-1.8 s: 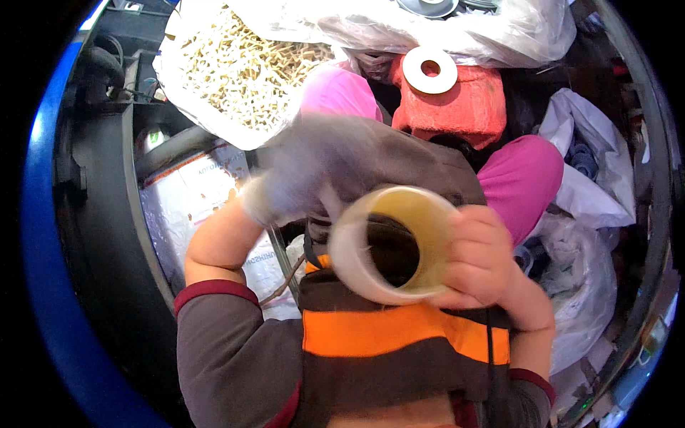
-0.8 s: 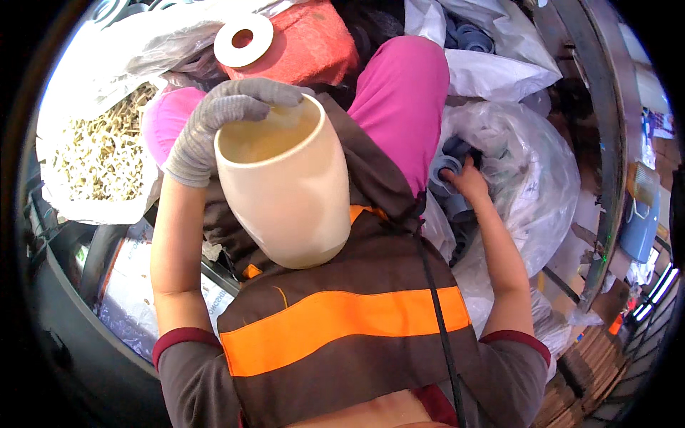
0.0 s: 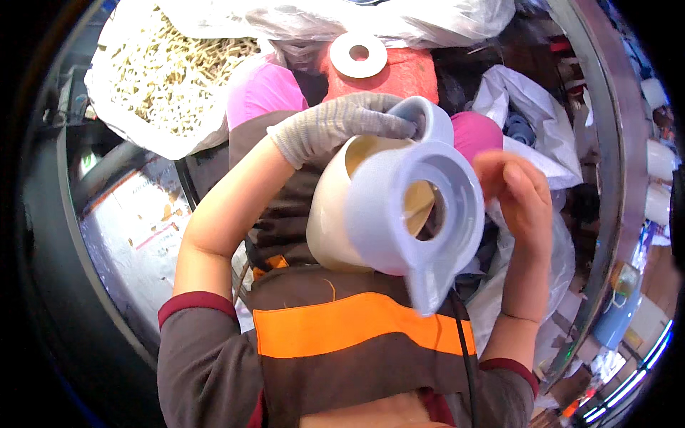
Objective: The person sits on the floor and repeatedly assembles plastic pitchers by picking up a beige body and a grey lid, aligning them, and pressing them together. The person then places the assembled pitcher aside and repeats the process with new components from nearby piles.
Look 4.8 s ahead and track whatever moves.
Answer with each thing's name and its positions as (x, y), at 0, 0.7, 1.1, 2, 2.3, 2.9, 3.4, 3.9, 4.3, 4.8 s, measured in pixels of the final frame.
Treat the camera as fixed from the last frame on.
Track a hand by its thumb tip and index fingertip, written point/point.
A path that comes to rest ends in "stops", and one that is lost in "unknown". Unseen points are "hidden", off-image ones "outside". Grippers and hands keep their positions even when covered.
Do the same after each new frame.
beige pitcher body: (340, 209) (362, 203) (368, 197) (366, 207) (371, 227) (383, 235) (426, 198) (420, 29) (408, 76) (408, 79)
grey pitcher lid with spout and handle: (417, 209) (433, 106) (405, 97) (383, 127) (400, 149) (439, 173) (493, 150) (533, 30) (430, 37) (425, 45)
white ring-shaped tool: (359, 53) (359, 53) (359, 53) (359, 53) (359, 53) (359, 53) (330, 18) outside outside (445, 11)
left hand: (411, 126)/(428, 128) (349, 116)/(374, 115) (330, 71)/(385, 101) (336, 106)/(380, 116) (366, 147)/(393, 142) (396, 163)/(415, 144) (388, 75)/(398, 34) outside unknown
right hand: (511, 176)/(479, 163) (488, 131)/(477, 107) (466, 120)/(450, 101) (433, 133)/(426, 117) (445, 153)/(439, 135) (485, 168)/(464, 191) (540, 167)/(529, 194) (561, 74)/(540, 80) (467, 72)/(462, 49) (463, 87)/(475, 80)

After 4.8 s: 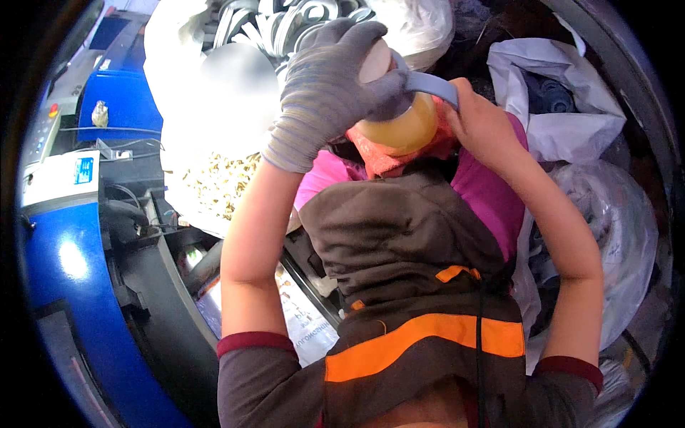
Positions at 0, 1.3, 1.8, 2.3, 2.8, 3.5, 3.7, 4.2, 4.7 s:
beige pitcher body: (398, 128) (446, 185) (385, 174) (385, 175) (374, 125) (365, 130) (357, 126) (379, 156) (397, 182)
grey pitcher lid with spout and handle: (394, 91) (415, 111) (353, 141) (353, 144) (307, 145) (296, 151) (291, 156) (304, 173) (304, 183)
white ring-shaped tool: (372, 61) (361, 120) stops
round grey pitcher base: hidden (317, 53) (318, 59) (365, 62) (384, 46) (375, 66) (411, 22) (432, 147) (443, 117)
left hand: (395, 74)/(377, 26) (362, 90)/(367, 85) (350, 116)/(359, 126) (348, 124)/(357, 126) (285, 121)/(298, 112) (277, 125)/(291, 115) (268, 134)/(277, 118) (290, 142)/(306, 135) (292, 177)/(302, 155)
right hand: (447, 106)/(455, 91) (472, 95)/(476, 109) (294, 49)/(295, 35) (371, 71)/(364, 44) (400, 46)/(394, 25) (390, 74)/(384, 53) (416, 25)/(405, 20) (432, 184)/(425, 119) (448, 125)/(433, 129)

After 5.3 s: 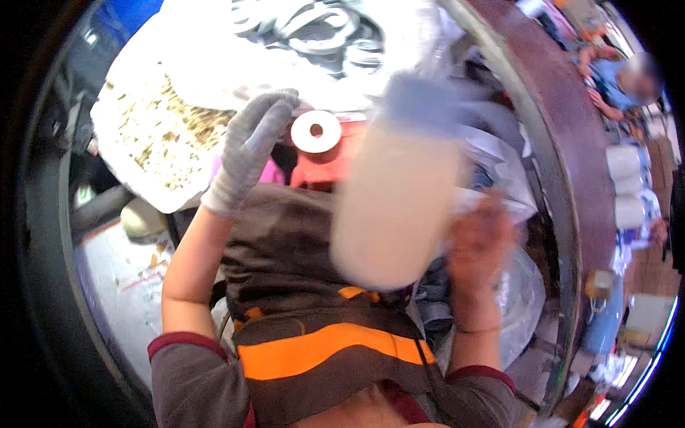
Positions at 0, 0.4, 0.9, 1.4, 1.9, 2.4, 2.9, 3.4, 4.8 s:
beige pitcher body: (143, 219) (126, 214) (147, 210) (146, 216) (144, 214) (115, 163) (342, 111) (318, 206) (311, 255)
left hand: (283, 104)/(298, 101) (141, 187)/(135, 176) (143, 215)/(143, 221) (164, 224)/(139, 217) (143, 213)/(129, 213) (86, 188)/(77, 173) (270, 100)/(272, 82) (276, 116)/(281, 145) (308, 165)/(334, 185)

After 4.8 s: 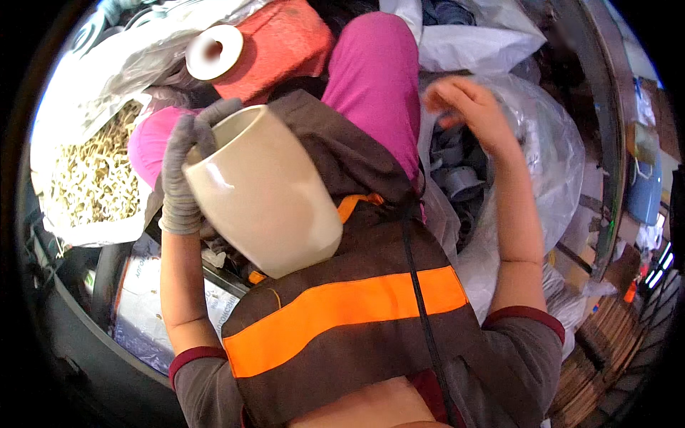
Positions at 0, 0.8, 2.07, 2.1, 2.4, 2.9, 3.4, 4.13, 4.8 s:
beige pitcher body: (265, 195) (273, 190) (285, 190) (287, 190) (291, 193) (287, 210) (297, 221) (264, 183) (284, 189)
grey pitcher lid with spout and handle: hidden (481, 124) (229, 106) (227, 110) (235, 116) (234, 138) (243, 146) (366, 12) (330, 54)
left hand: (184, 115)/(237, 106) (229, 105)/(268, 97) (172, 118)/(221, 99) (171, 118)/(219, 97) (173, 128)/(215, 107) (201, 166)/(231, 124) (231, 176)/(244, 125) (239, 50)/(229, 35) (244, 123)/(263, 102)
right hand: (440, 88)/(429, 94) (494, 120)/(487, 91) (278, 69)/(267, 71) (271, 74)/(261, 78) (265, 81)/(262, 84) (271, 98)/(264, 94) (279, 98)/(283, 116) outside/(435, 28) (384, 48)/(366, 60)

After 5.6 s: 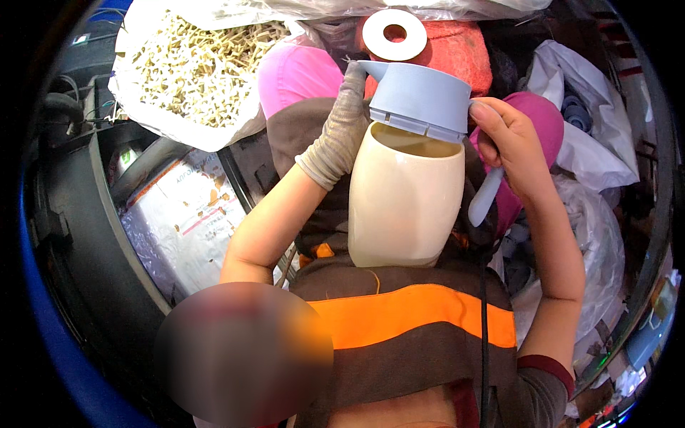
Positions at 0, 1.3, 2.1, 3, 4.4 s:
white ring-shaped tool: (394, 35) (394, 35) outside hidden hidden
beige pitcher body: (405, 199) (408, 232) (479, 78) (440, 52) (445, 117)
grey pitcher lid with spout and handle: (422, 101) (434, 148) (562, 38) outside (439, 27)
left hand: (347, 60)/(414, 78) (419, 161)/(442, 127) outside unknown
right hand: (475, 105)/(461, 111) (483, 144)/(473, 160) (611, 100)/(586, 87) (497, 51)/(513, 44) (499, 40)/(496, 47)

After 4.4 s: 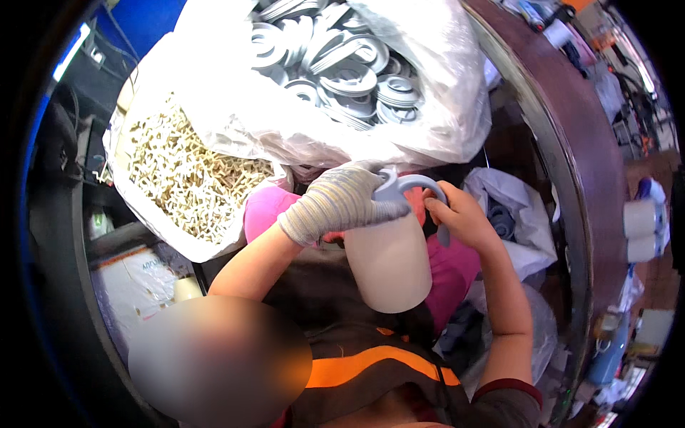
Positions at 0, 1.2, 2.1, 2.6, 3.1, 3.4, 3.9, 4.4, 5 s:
beige pitcher body: (387, 260) (375, 171) (378, 187) (390, 193) (450, 245) (617, 185) hidden hidden hidden
grey pitcher lid with spout and handle: (390, 193) (295, 159) (294, 175) (306, 175) (474, 138) (672, 185) hidden hidden hidden
round grey pitcher base: hidden (480, 163) (451, 196) (461, 207) (532, 193) (565, 187) hidden hidden hidden
beige pitcher body: (187, 289) (187, 289) (187, 289) (187, 289) (187, 289) (187, 289) (187, 289) (209, 309) (187, 281)
left hand: (396, 206)/(382, 177) (293, 128)/(311, 128) (292, 140)/(307, 137) (308, 141)/(321, 137) (312, 142)/(330, 146) (342, 156)/(350, 160) (138, 222)/(145, 216) (194, 273)/(191, 276) (164, 293)/(161, 308)
right hand: (432, 199)/(429, 202) (464, 169)/(473, 143) (438, 219)/(453, 170) (492, 198)/(492, 149) (547, 256)/(532, 233) (650, 247)/(641, 225) (521, 191)/(518, 179) (468, 208)/(463, 199) (359, 254)/(350, 235)

